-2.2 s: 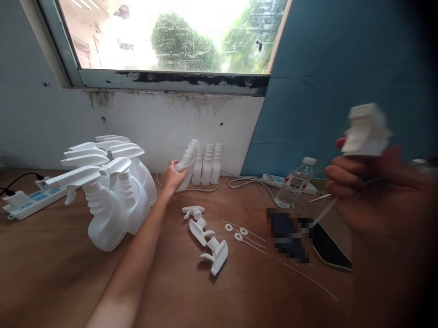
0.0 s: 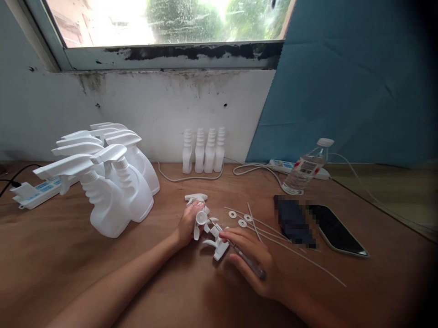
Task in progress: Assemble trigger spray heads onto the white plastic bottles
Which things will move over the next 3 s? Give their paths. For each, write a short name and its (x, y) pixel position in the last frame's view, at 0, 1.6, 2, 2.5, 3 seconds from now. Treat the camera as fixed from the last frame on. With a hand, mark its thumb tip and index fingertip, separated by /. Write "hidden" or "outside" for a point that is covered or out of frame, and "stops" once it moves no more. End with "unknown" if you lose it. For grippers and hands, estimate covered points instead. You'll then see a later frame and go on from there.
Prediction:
white trigger spray head: (200, 219) (207, 222) stops
slim metal hand tool: (242, 254) (237, 249) (235, 254) (242, 238) (245, 250)
left hand: (204, 202)/(201, 213) (211, 205)/(206, 212) stops
right hand: (234, 256)/(222, 237) (230, 247)/(220, 238) (229, 251)/(219, 246) (234, 238)/(229, 245) (235, 247)/(227, 253)

